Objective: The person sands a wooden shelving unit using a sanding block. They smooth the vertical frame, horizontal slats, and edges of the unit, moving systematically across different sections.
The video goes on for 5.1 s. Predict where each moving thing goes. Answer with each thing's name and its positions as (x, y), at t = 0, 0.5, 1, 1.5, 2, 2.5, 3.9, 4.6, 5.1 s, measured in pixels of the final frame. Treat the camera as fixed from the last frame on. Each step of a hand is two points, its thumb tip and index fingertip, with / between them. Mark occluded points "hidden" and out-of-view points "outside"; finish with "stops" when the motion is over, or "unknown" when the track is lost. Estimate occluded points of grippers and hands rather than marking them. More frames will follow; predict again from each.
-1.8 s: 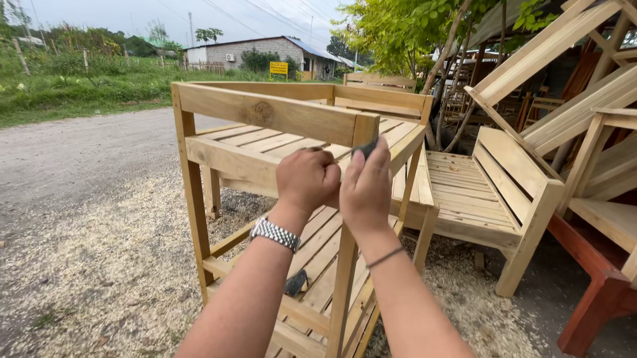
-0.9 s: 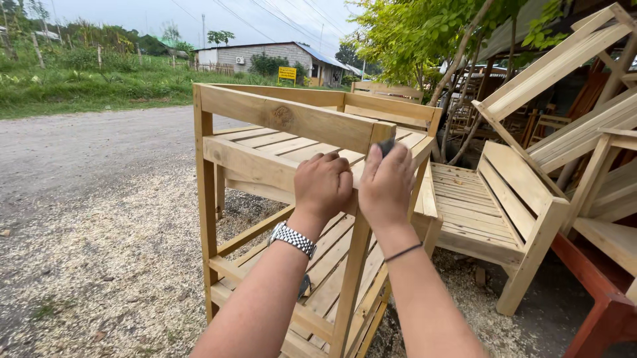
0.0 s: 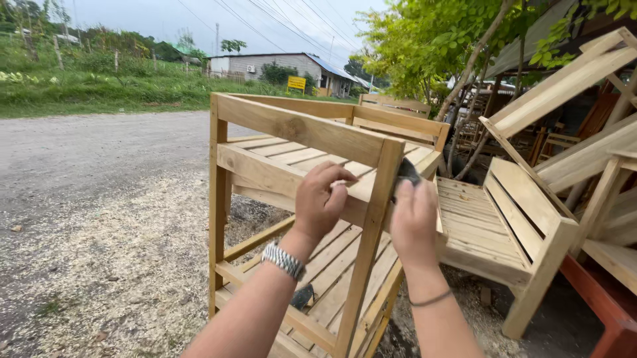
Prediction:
dark gray sanding pad: (406, 173) (330, 158) (322, 123) (365, 146) (354, 152) (370, 158) (352, 147) (345, 142) (329, 142)
left hand: (344, 184)/(353, 183) (333, 151)/(330, 141) (334, 131)/(327, 128) (369, 161)/(365, 137) (350, 158)/(349, 129) (368, 174)/(360, 141) (355, 157)/(337, 124) (351, 159)/(327, 126) (329, 148)/(310, 116)
right hand: (404, 183)/(401, 195) (416, 167)/(413, 159) (394, 137)/(387, 145) (390, 144)/(386, 137) (386, 148)/(380, 146) (407, 145)/(374, 142) (413, 152)/(382, 162) (410, 149)/(386, 156) (371, 125)/(371, 135)

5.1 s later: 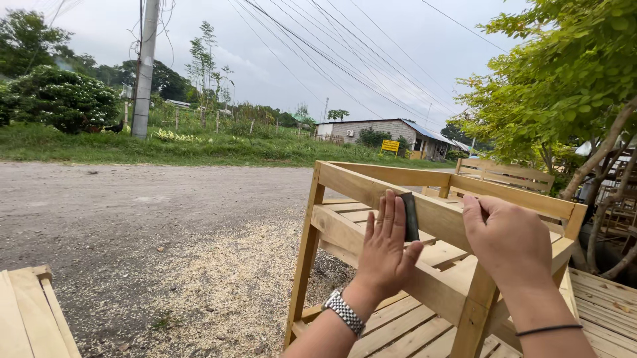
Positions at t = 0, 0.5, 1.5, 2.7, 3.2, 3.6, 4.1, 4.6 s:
dark gray sanding pad: (408, 216) (368, 190) (353, 174) (344, 182) (377, 195) (358, 212) (391, 238) (352, 198)
left hand: (407, 224)/(386, 184) (385, 202)/(360, 173) (370, 179)/(338, 162) (367, 199)/(333, 173) (385, 215)/(355, 171) (361, 243)/(332, 191) (385, 271)/(368, 210) (383, 235)/(350, 183)
right hand: (466, 199)/(468, 212) (431, 201)/(464, 222) (464, 216)/(506, 242) (460, 212)/(501, 246) (433, 197)/(475, 225) (402, 210)/(452, 232) (404, 204)/(453, 229) (405, 204)/(452, 232)

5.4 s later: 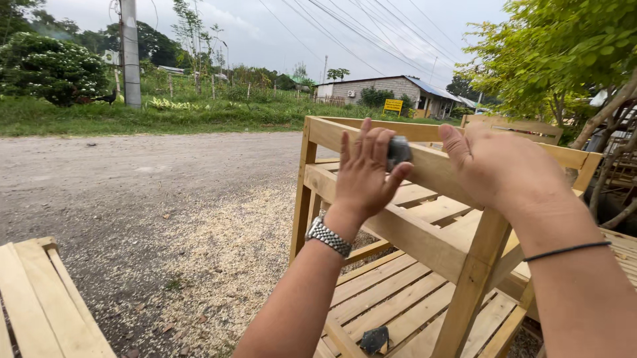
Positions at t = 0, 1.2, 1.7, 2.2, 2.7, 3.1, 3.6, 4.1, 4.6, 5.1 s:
dark gray sanding pad: (397, 152) (338, 129) (268, 149) (316, 173) (353, 195) (390, 217) (412, 230) (465, 270) (454, 264) (385, 238)
left hand: (424, 162)/(400, 126) (339, 131)/(337, 125) (278, 152)/(277, 148) (321, 175)/(326, 165) (327, 170)/(329, 170) (380, 205)/(383, 198) (438, 239)/(428, 222) (455, 259)/(450, 243) (456, 282)/(456, 254) (434, 297)/(394, 234)
right hand: (446, 131)/(467, 144) (445, 137)/(473, 165) (445, 140)/(473, 162) (436, 137)/(470, 157) (441, 139)/(474, 162) (444, 140)/(477, 164) (454, 132)/(481, 159) (567, 213)/(485, 217) (588, 236)/(499, 242) (608, 246)/(511, 246)

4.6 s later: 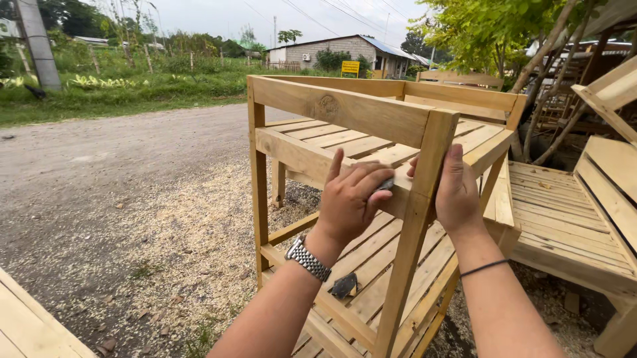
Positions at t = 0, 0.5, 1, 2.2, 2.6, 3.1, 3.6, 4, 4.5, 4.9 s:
dark gray sanding pad: (385, 184) (336, 173) (360, 174) (288, 148) (281, 143) (288, 149) (293, 153) (315, 166) (427, 224) (478, 191)
left hand: (386, 195)/(388, 178) (374, 210)/(343, 171) (370, 209)/(348, 165) (291, 151)/(271, 134) (284, 147)/(265, 129) (299, 157)/(277, 135) (320, 178)/(290, 148) (320, 188)/(322, 170) (391, 196)/(408, 184) (371, 166)/(375, 159)
right hand: (463, 149)/(417, 165) (473, 152)/(425, 167) (462, 144)/(420, 168) (473, 152)/(431, 174) (467, 151)/(425, 175) (448, 147)/(411, 169) (439, 156)/(400, 170) (438, 151)/(399, 168) (410, 236)/(424, 199) (479, 203)/(465, 172)

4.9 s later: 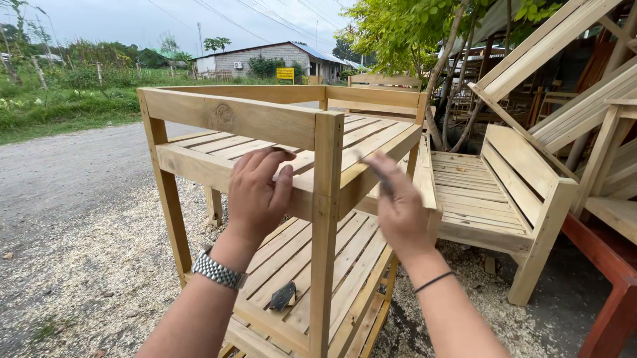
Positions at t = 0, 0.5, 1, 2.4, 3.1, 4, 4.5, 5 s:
dark gray sanding pad: (379, 177) (361, 160) (360, 162) (349, 167) (348, 151) (328, 203) (327, 208) (331, 171)
left hand: (288, 168)/(291, 161) (296, 171)/(300, 177) (290, 172)/(294, 176) (309, 168)/(303, 163) (304, 169)/(302, 167) (287, 164)/(288, 163) (277, 158)/(270, 160) (245, 162)/(255, 170)
right hand: (382, 187)/(368, 163) (375, 166)/(351, 157) (381, 166)/(354, 167) (366, 158)/(345, 167) (356, 140)/(344, 148) (319, 231)/(341, 195) (321, 217)/(342, 193) (318, 184)/(341, 167)

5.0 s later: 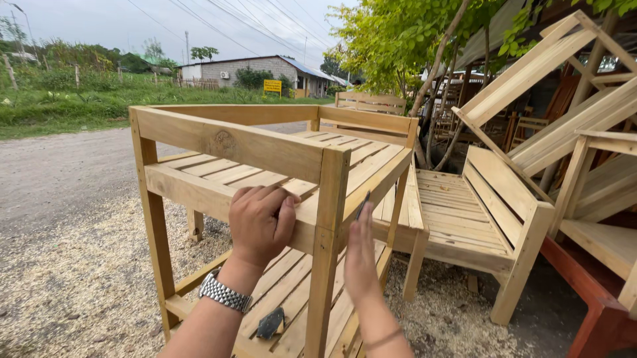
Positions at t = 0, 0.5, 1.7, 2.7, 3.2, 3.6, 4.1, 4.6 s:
dark gray sanding pad: (363, 205) (345, 224) (332, 263) (310, 293) (317, 304) (310, 281) (350, 242) (375, 218)
left hand: (288, 199)/(294, 206) (286, 195)/(292, 205) (291, 208)/(292, 210) (271, 245)/(278, 216) (257, 253)/(259, 228) (241, 274)/(231, 249) (255, 309)/(229, 287) (251, 322)/(193, 336)
right hand: (357, 220)/(367, 200) (332, 263)/(351, 224) (310, 282)/(347, 246) (323, 291)/(328, 280) (295, 297)/(323, 288) (292, 275)/(343, 253) (321, 293)/(347, 265) (399, 189)/(373, 197)

